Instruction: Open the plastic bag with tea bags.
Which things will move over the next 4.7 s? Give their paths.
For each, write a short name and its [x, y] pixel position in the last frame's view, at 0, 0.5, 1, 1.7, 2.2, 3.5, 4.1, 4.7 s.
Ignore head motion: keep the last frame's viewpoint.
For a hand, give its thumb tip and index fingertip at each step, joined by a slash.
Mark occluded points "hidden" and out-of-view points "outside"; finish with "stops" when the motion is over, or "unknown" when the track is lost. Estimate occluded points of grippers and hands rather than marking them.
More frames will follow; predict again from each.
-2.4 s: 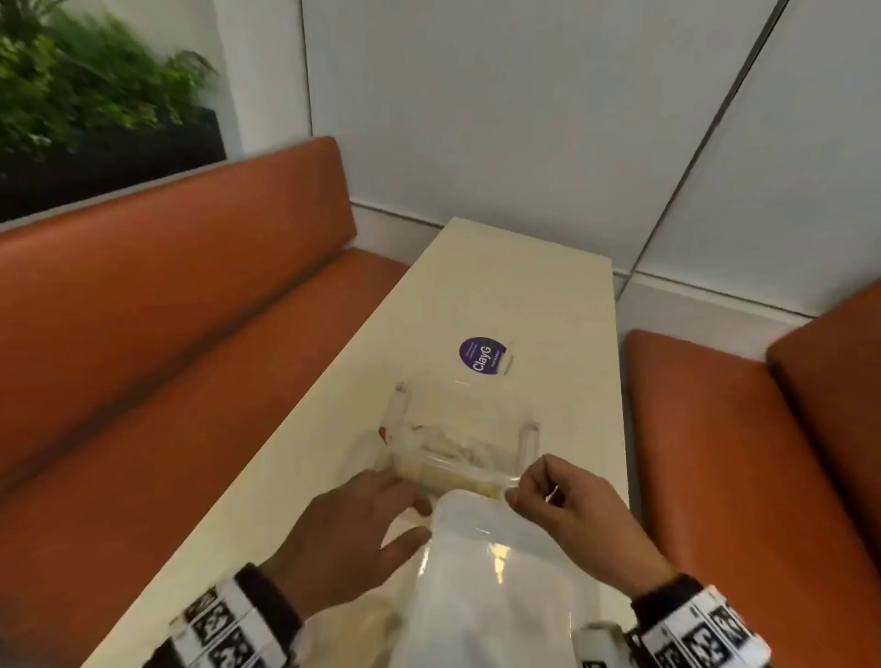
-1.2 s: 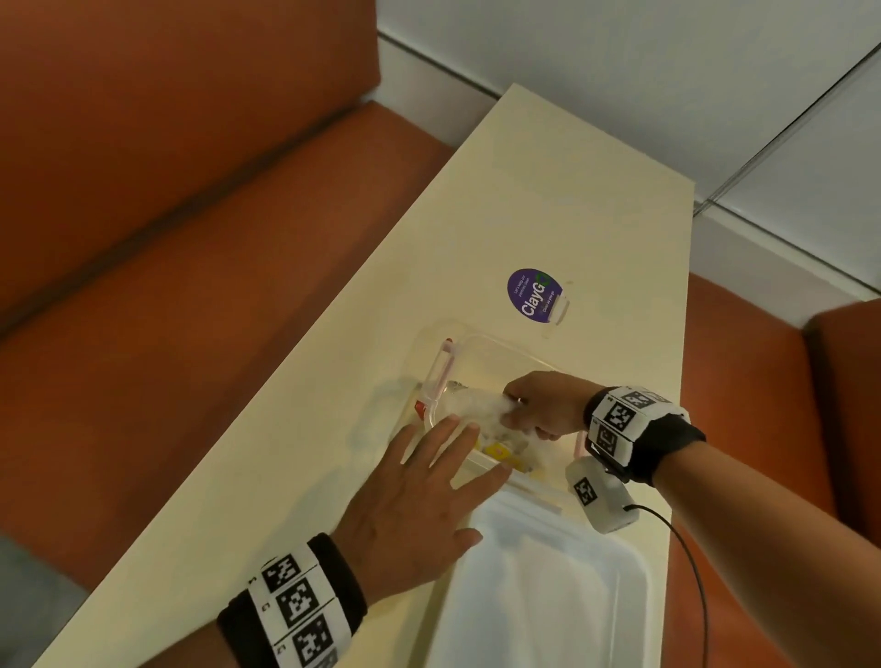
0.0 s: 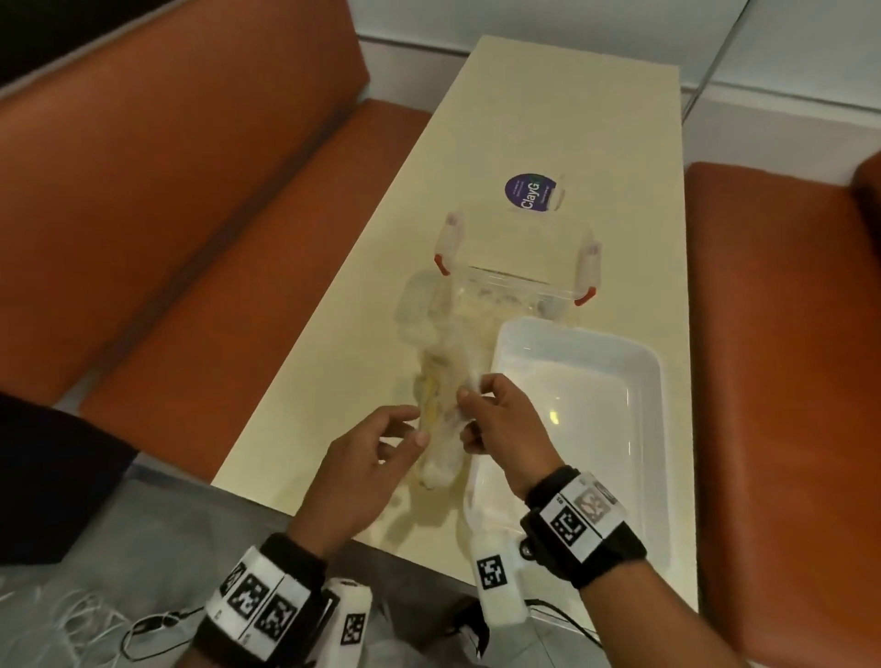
clear plastic bag of tea bags: [443, 406] [460, 378] [493, 395] [463, 427] [477, 424] [498, 424] [491, 393] [474, 405]
white plastic tray: [575, 434] [571, 439] [602, 450] [615, 440] stops
left hand: [424, 434]/[426, 414] [512, 446]/[457, 364] [515, 438]/[487, 381] [453, 393]/[468, 401] [482, 371]/[485, 369] [518, 403]/[491, 386] [468, 315]/[442, 318] [408, 325]/[408, 318]
right hand: [461, 388]/[462, 398] [485, 541]/[496, 469] [523, 549]/[515, 522] [458, 386]/[469, 385] [490, 391]/[482, 370] [498, 369]/[500, 388] [520, 379]/[525, 384] [560, 365]/[550, 369]

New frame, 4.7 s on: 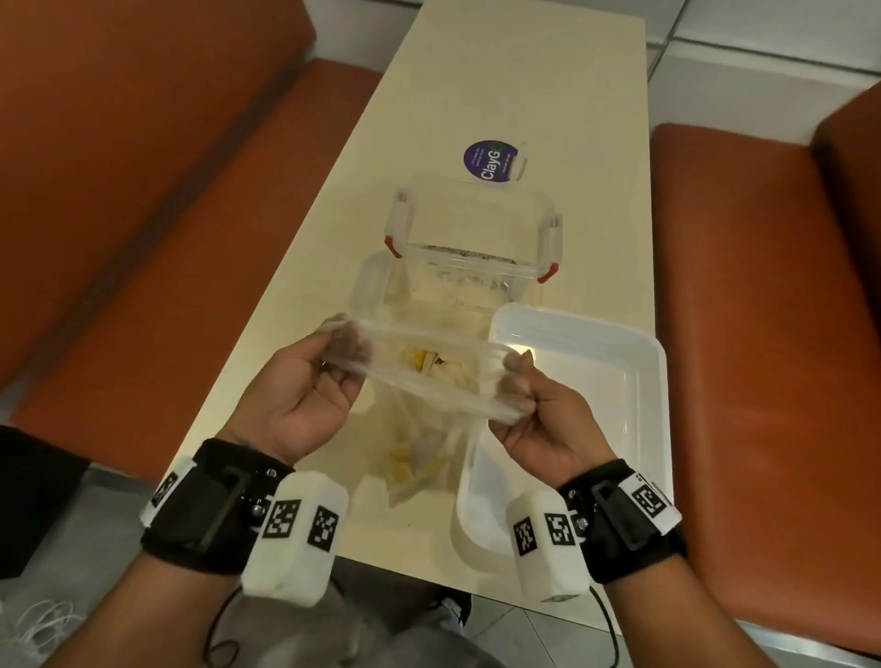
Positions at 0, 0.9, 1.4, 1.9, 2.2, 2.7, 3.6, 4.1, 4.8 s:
clear plastic bag of tea bags: [424, 406] [417, 412] [413, 410] [418, 384] [405, 388] [399, 383] [380, 396] [377, 387] [391, 412]
left hand: [346, 322]/[347, 314] [361, 326]/[375, 345] [331, 327]/[331, 351] [346, 330]/[357, 352] [331, 328]/[333, 341] [321, 332]/[346, 340] [346, 334]/[356, 342] [314, 357]/[303, 360] [402, 360]/[387, 342]
right hand: [519, 354]/[507, 360] [494, 320]/[494, 366] [498, 354]/[507, 366] [476, 344]/[487, 357] [445, 372]/[471, 368] [475, 341]/[463, 353] [433, 379]/[439, 352] [452, 353]/[443, 354] [423, 325]/[428, 347]

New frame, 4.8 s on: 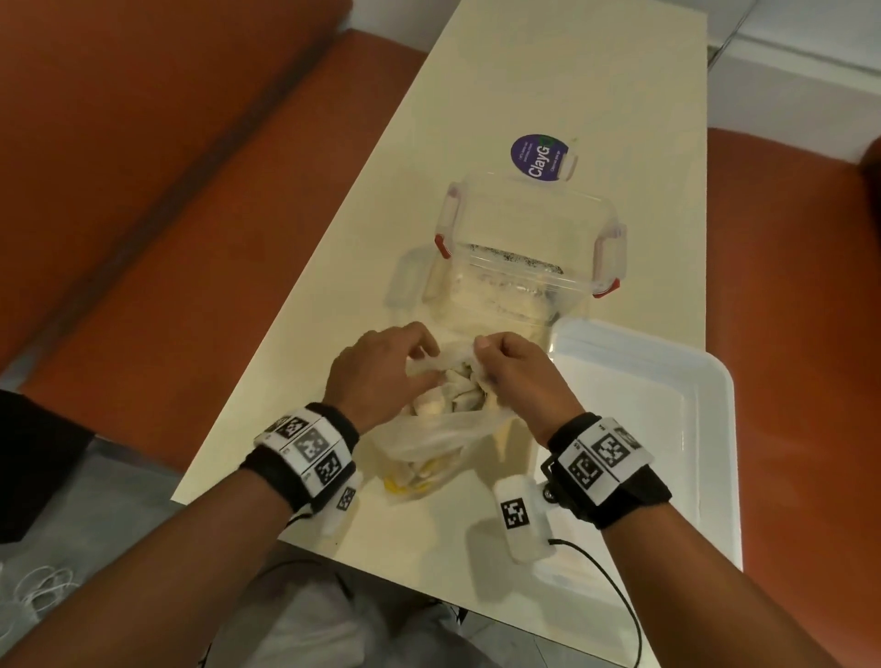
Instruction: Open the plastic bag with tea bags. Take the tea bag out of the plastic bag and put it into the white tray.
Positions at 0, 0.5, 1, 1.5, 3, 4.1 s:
clear plastic bag of tea bags: [434, 427] [431, 411] [423, 396] [414, 397] [422, 394] [412, 378]
left hand: [448, 372]/[432, 350] [390, 332]/[404, 337] [355, 362]/[337, 369] [375, 354]/[389, 341] [438, 482]/[455, 470] [412, 391]/[410, 384]
right hand: [474, 337]/[477, 360] [483, 390]/[487, 389] [488, 345]/[481, 346] [463, 377]/[449, 360] [505, 406]/[518, 361] [484, 433]/[476, 429]

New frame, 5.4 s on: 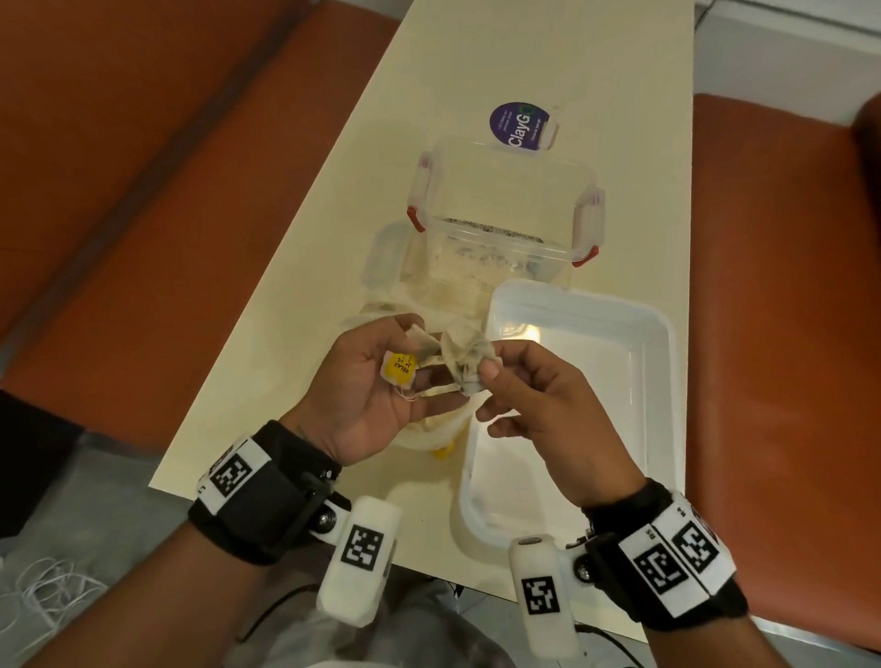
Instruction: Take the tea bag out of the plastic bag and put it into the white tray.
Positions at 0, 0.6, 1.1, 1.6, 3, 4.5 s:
plain pale tea bag: [464, 353] [506, 355] [539, 349] [518, 318] [513, 319] [509, 325]
tea bag with yellow tag: [410, 355] [465, 360] [502, 364] [477, 371] [472, 427] [436, 383]
left hand: [432, 344]/[428, 336] [504, 353]/[495, 352] [502, 359]/[511, 343] [472, 366]/[469, 362] [485, 430]/[498, 404] [458, 379]/[461, 367]
right hand: [484, 365]/[475, 364] [514, 374]/[488, 371] [555, 330]/[539, 338] [530, 301]/[524, 311] [523, 322]/[521, 329] [517, 331]/[520, 334]

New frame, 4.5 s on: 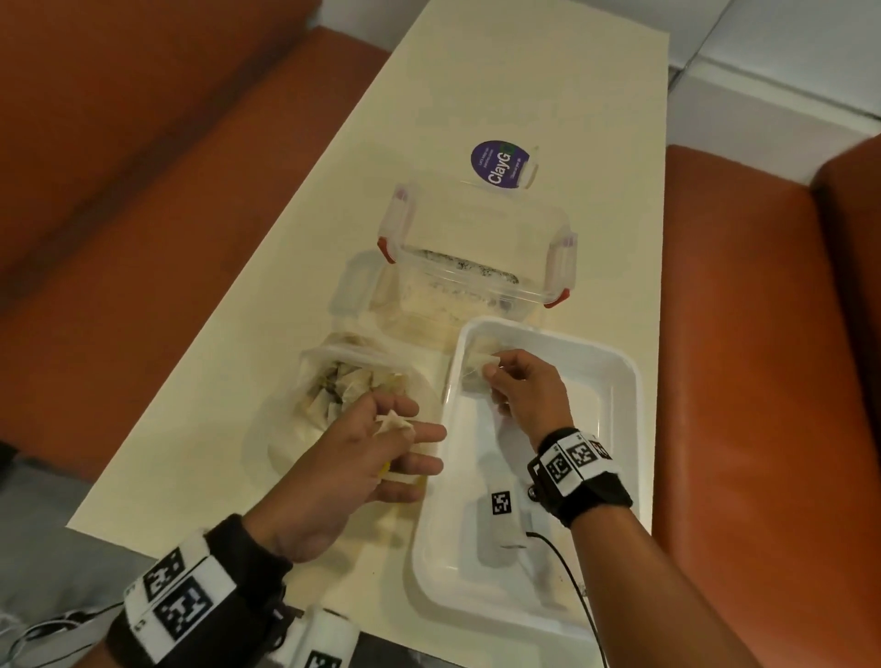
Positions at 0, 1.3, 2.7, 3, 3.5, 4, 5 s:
tea bag with yellow tag: [394, 427] [470, 429] [477, 372] [477, 370] [473, 369] [475, 378] [475, 378]
small bunch of tea bags: hidden hidden hidden hidden hidden [392, 427] [336, 301]
left hand: [417, 424]/[421, 410] [478, 437]/[466, 387] [391, 430]/[387, 430] [388, 431]/[385, 431] [356, 411]/[370, 391] [406, 428]/[392, 423] [343, 316]/[380, 295]
right hand: [486, 369]/[489, 373] [489, 429]/[483, 425] [485, 374]/[492, 377] [481, 375]/[492, 375] [483, 372]/[494, 383] [418, 421]/[436, 390] [387, 426]/[413, 373]

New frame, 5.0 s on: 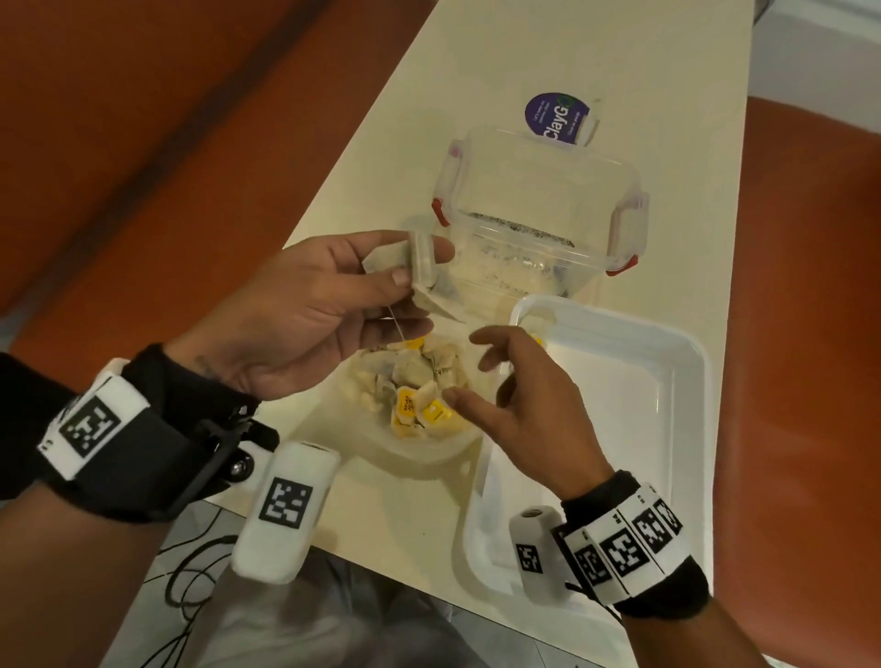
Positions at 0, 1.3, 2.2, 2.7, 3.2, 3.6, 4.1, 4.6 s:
tea bag with two yellow tags: [435, 303] [549, 376] [599, 363] [586, 376] [626, 376] [633, 378] [642, 366] [639, 390]
small bunch of tea bags: [402, 260] [441, 374] [449, 375] [458, 376] [469, 350] [439, 332] [507, 409] [487, 376]
left hand: [409, 276]/[447, 255] [454, 373]/[479, 320] [460, 345]/[469, 355] [490, 323]/[486, 333] [490, 305]/[490, 317] [482, 294]/[477, 298] [518, 403]/[521, 388] [508, 343]/[549, 340]
right hand: [446, 393]/[471, 339] [541, 381]/[491, 411] [587, 373]/[545, 400] [560, 391]/[546, 371] [594, 376]/[592, 399] [612, 374]/[596, 397] [625, 363]/[588, 363] [635, 390]/[592, 434]

